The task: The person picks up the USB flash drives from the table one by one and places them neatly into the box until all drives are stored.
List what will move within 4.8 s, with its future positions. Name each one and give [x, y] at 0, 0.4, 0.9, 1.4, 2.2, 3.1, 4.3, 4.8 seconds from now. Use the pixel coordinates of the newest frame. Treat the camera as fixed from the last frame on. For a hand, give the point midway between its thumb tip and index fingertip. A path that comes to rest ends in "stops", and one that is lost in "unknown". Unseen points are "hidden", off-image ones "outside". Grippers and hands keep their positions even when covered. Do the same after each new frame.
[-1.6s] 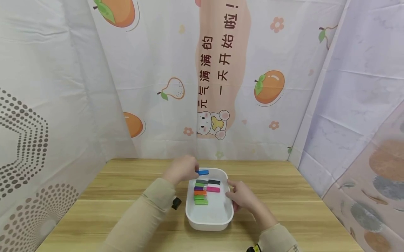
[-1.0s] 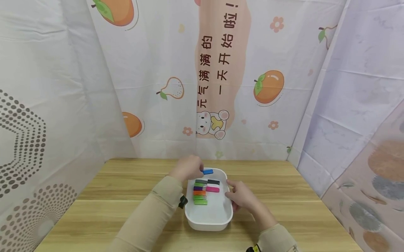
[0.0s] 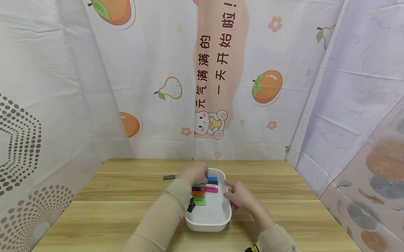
blue USB flash drive: [212, 179] [214, 183] [213, 190] [213, 194] stops
left hand: [204, 183] [206, 188] [204, 195] [205, 197] [205, 197] [209, 183] [190, 165] [181, 157]

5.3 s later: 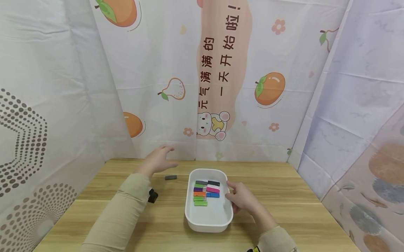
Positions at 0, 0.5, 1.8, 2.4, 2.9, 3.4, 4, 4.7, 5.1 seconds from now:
gray USB flash drive: [170, 177] [170, 177] [171, 177] [171, 177] [171, 177] [171, 178] [171, 178] [178, 170] [181, 166]
left hand: [173, 157] [169, 163] [168, 178] [166, 183] [165, 182] [164, 183] [163, 182] [170, 174] [174, 170]

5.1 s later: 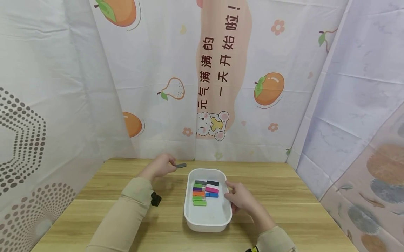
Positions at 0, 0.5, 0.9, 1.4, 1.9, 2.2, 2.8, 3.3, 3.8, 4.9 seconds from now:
gray USB flash drive: [181, 166] [184, 166] [191, 167] [200, 169] [208, 172] [210, 173] [212, 180] [214, 187] [215, 193] [213, 199]
left hand: [173, 170] [177, 170] [184, 170] [193, 173] [201, 176] [203, 177] [207, 184] [207, 191] [207, 195] [204, 199]

